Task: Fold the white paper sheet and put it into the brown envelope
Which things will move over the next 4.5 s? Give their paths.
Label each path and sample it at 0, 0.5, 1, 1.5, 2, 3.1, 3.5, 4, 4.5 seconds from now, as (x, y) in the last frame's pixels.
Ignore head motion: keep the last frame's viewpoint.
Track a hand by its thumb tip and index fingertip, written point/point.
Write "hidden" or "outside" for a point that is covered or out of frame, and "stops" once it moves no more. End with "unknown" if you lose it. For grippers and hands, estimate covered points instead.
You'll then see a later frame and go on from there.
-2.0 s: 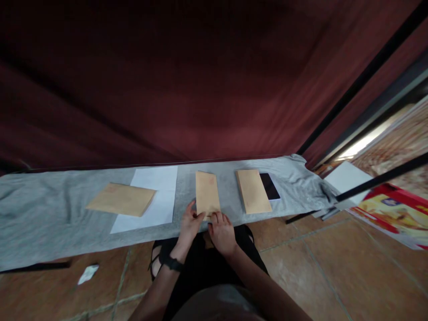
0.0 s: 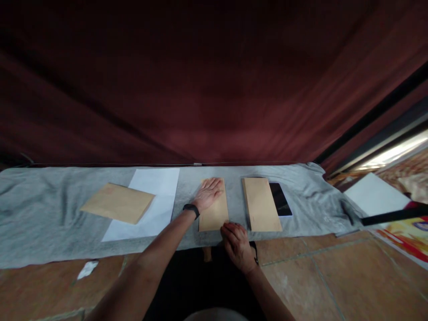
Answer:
left hand: (220, 193)/(223, 183) (224, 203)/(228, 193) (226, 222)/(230, 209) (222, 249)/(226, 227) (219, 253)/(224, 230) (219, 254)/(225, 230) (219, 254)/(225, 230) (220, 254)/(222, 232) (214, 249)/(219, 229)
right hand: (228, 240)/(221, 229) (228, 240)/(221, 230) (228, 241)/(222, 231) (230, 238)/(223, 228) (219, 220)/(214, 208) (206, 201)/(201, 193) (210, 195)/(207, 183) (216, 225)/(211, 210) (226, 239)/(224, 220)

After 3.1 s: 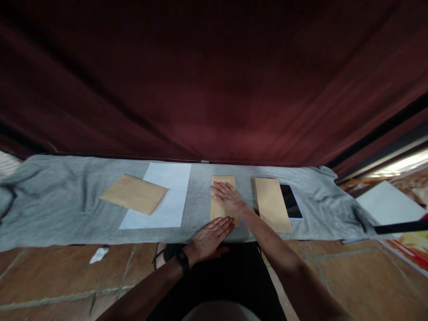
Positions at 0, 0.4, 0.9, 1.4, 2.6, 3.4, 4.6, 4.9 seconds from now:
left hand: (227, 250)/(234, 227) (228, 249)/(235, 227) (228, 249)/(231, 229) (223, 244)/(228, 225) (228, 235)/(226, 216) (220, 224)/(224, 210) (227, 239)/(228, 226) (226, 242)/(227, 222)
right hand: (216, 198)/(211, 189) (219, 192)/(217, 180) (225, 221)/(221, 207) (235, 236)/(234, 217) (233, 240)/(234, 224) (240, 220)/(238, 211) (236, 222)/(235, 215) (237, 224)/(235, 214)

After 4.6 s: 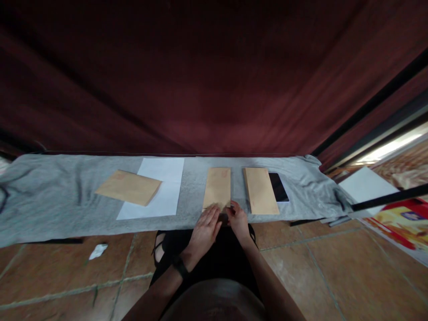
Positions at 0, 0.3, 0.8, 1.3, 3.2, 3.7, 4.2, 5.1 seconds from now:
left hand: (219, 224)/(221, 212) (219, 228)/(220, 210) (215, 226)/(214, 209) (205, 225)/(207, 209) unknown
right hand: (228, 208)/(227, 203) (228, 210)/(227, 201) (223, 224)/(221, 212) (213, 225)/(213, 212) (232, 216)/(227, 210) (225, 221)/(225, 207) stops

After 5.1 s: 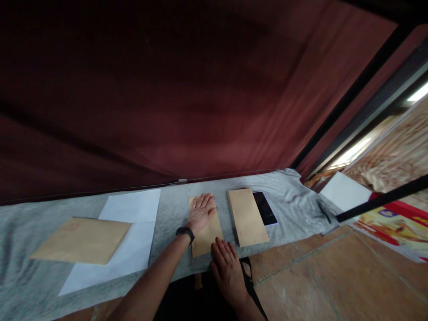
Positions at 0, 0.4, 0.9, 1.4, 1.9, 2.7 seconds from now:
left hand: (213, 209)/(214, 198) (209, 229)/(211, 215) (202, 265)/(211, 248) (203, 272)/(207, 252) (201, 271)/(208, 251) (200, 273)/(206, 254)
right hand: (216, 262)/(212, 245) (214, 262)/(212, 245) (218, 266)/(212, 247) (219, 273)/(216, 250) (211, 273)/(210, 250) (207, 252)/(207, 235)

